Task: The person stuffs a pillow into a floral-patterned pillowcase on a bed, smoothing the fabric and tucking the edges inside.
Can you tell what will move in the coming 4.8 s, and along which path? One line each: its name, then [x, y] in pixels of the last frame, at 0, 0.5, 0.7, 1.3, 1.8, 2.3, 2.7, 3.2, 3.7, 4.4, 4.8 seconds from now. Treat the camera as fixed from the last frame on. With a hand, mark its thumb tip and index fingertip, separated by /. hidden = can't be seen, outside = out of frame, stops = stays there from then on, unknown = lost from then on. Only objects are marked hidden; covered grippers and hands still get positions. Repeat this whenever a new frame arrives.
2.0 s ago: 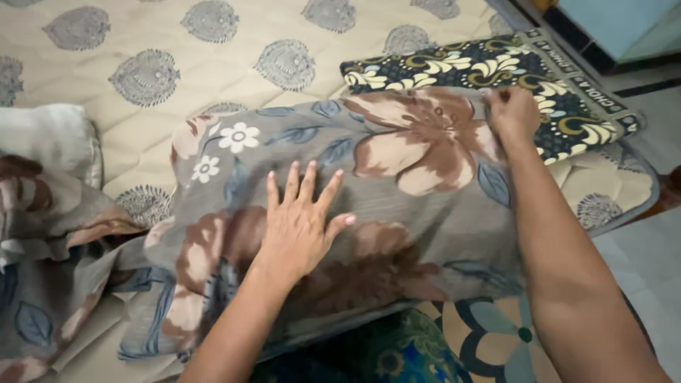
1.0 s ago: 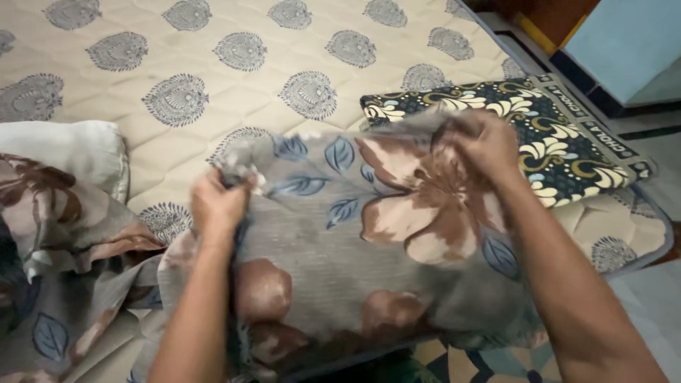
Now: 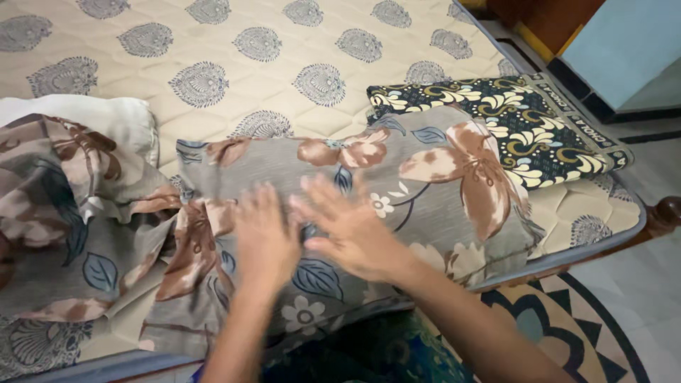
pillow in grey floral pillowcase: [346, 223] [344, 229] [343, 221] [343, 221] [349, 227] [341, 226] [338, 222] [350, 218] [331, 228] [338, 216] [336, 225]
left hand: [299, 211]/[268, 181] [313, 229]/[289, 199] [311, 229]/[288, 199] [309, 229]/[289, 195] [310, 230]/[288, 196] [310, 224]/[288, 191] [318, 230]/[303, 194] [355, 231]/[350, 196] [314, 261]/[288, 223] [313, 244]/[295, 214] [311, 243]/[297, 213]
right hand: [310, 246]/[298, 199] [260, 159]/[279, 131] [256, 156]/[270, 126] [333, 148]/[344, 133] [392, 164]/[400, 137] [424, 157]/[446, 135] [452, 162]/[468, 142] [448, 170]/[464, 150] [311, 182]/[311, 153] [278, 184]/[284, 150] [382, 207]/[403, 170]

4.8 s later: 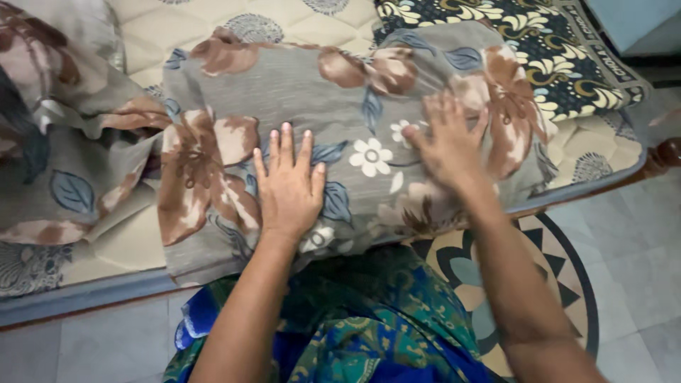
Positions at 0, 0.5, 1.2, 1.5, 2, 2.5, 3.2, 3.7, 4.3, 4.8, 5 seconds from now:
pillow in grey floral pillowcase: [351, 147] [353, 150] [357, 118] [359, 108] [358, 120] [338, 118] [357, 108] [352, 109] [347, 115] [358, 122] [356, 118]
left hand: [321, 168]/[305, 134] [326, 164]/[308, 129] [300, 115]/[292, 76] [304, 104]/[290, 75] [372, 117]/[358, 77] [372, 118]/[366, 78] [368, 116]/[361, 82] [367, 116]/[361, 81] [369, 110]/[372, 86] [388, 110]/[389, 96] [387, 124]/[387, 104]
right hand: [401, 130]/[424, 90] [476, 121]/[500, 90] [370, 154]/[359, 125] [348, 123]/[346, 91] [410, 71]/[420, 42] [471, 37]/[494, 32] [429, 105]/[454, 78] [524, 63]/[531, 61] [532, 59]/[541, 57] [530, 137]/[535, 122] [540, 145]/[555, 138]

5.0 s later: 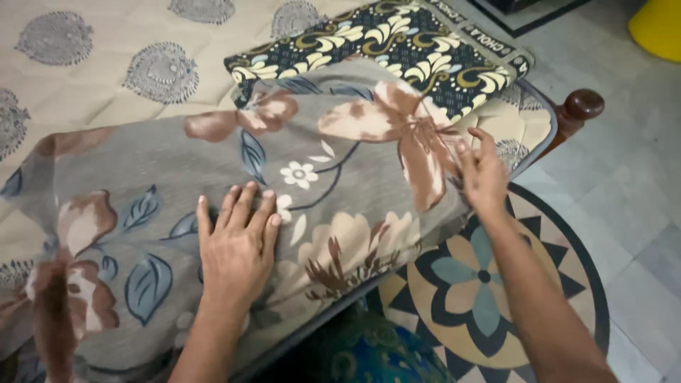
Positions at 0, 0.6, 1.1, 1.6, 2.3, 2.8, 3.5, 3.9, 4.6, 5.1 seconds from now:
pillow in grey floral pillowcase: [250, 207] [244, 210] [194, 89] [287, 213] [270, 211] [291, 208] [289, 206] [291, 201] [291, 200] [293, 208]
left hand: [275, 213]/[269, 189] [136, 186]/[68, 188] [42, 184]/[22, 178] [30, 299]/[35, 287] [243, 254]/[238, 237] [217, 239]/[188, 238] [244, 213]/[239, 215] [206, 265]/[187, 269] [194, 299]/[172, 304] [228, 277]/[215, 279]
right hand: [461, 146]/[473, 132] [366, 85]/[401, 70] outside [490, 130]/[482, 109] [352, 135]/[358, 129] [215, 124]/[221, 116] [186, 131]/[194, 115] [208, 114]/[216, 113] [195, 134]/[200, 127] [213, 141]/[223, 135]

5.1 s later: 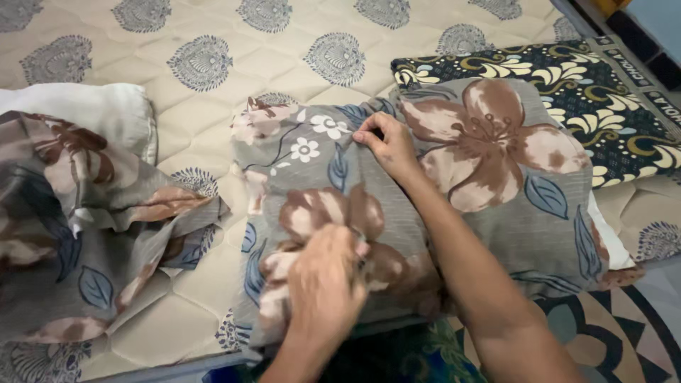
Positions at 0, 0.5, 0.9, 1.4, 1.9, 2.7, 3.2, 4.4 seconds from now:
left hand: [348, 250]/[339, 248] [333, 241]/[320, 244] [328, 234]/[316, 237] [327, 228]/[318, 220] [318, 214]/[312, 215] [344, 185]/[343, 184] [358, 185]/[356, 180] [295, 198]/[283, 203]
right hand: [355, 134]/[363, 131] [352, 245]/[365, 234] [405, 215]/[412, 210] [436, 203]/[446, 215] [477, 135]/[487, 141] [381, 92]/[390, 95] [381, 96]/[389, 99] [410, 222]/[414, 231]

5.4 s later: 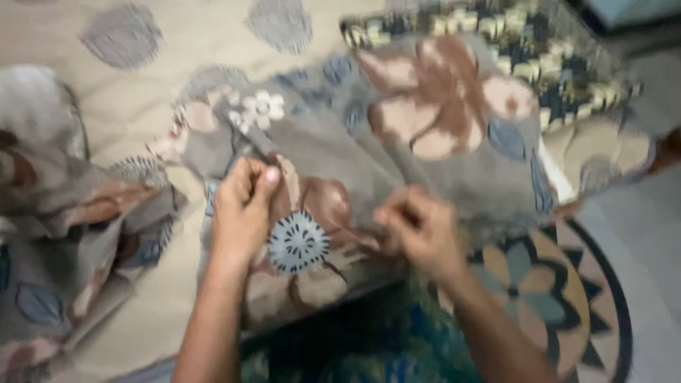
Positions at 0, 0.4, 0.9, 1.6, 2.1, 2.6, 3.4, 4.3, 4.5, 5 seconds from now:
pillow in grey floral pillowcase: [367, 176] [370, 167] [369, 176] [328, 173] [329, 185] [323, 186] [324, 182] [314, 180] [322, 179] [333, 187]
left hand: [273, 174]/[269, 186] [307, 215]/[299, 208] [319, 237]/[294, 210] [146, 206]/[145, 179] [283, 182]/[262, 155] [334, 148]/[301, 113] [332, 149]/[307, 120] [404, 187]/[377, 142] [398, 190]/[376, 144] [395, 197]/[374, 151]
right hand: [374, 222]/[386, 221] [425, 178]/[434, 184] [415, 176]/[424, 176] [426, 184]/[432, 184] [379, 96]/[379, 87] [397, 86]/[400, 83] [459, 102]/[469, 106] [498, 203]/[507, 210] [533, 203]/[534, 204] [487, 70]/[481, 89]

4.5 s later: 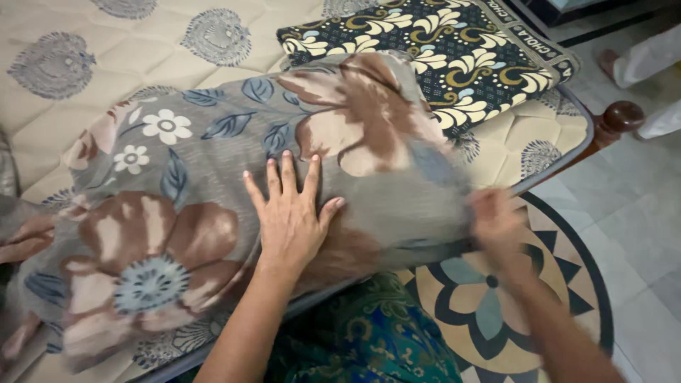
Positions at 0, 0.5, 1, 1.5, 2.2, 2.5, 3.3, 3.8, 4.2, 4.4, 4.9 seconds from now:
pillow in grey floral pillowcase: [266, 197] [286, 202] [304, 184] [291, 184] [282, 170] [291, 177] [299, 184] [302, 183] [301, 183] [293, 182] [293, 192]
left hand: [340, 200]/[313, 156] [339, 207]/[312, 163] [324, 193]/[296, 156] [221, 186]/[218, 184] [249, 218]/[241, 212] [274, 239]/[264, 233] [216, 322]/[213, 318] [212, 322]/[212, 319] [206, 300]/[191, 307] [187, 275]/[182, 262] [218, 246]/[194, 228]
right hand: [482, 193]/[483, 194] [426, 66]/[426, 85] [419, 56]/[437, 58] [263, 62]/[274, 49] [280, 88]/[288, 89] [289, 97]/[296, 97] [246, 164]/[257, 164] [280, 288]/[286, 264] [345, 268]/[352, 257] [342, 245]/[345, 226] [335, 190]/[342, 180]

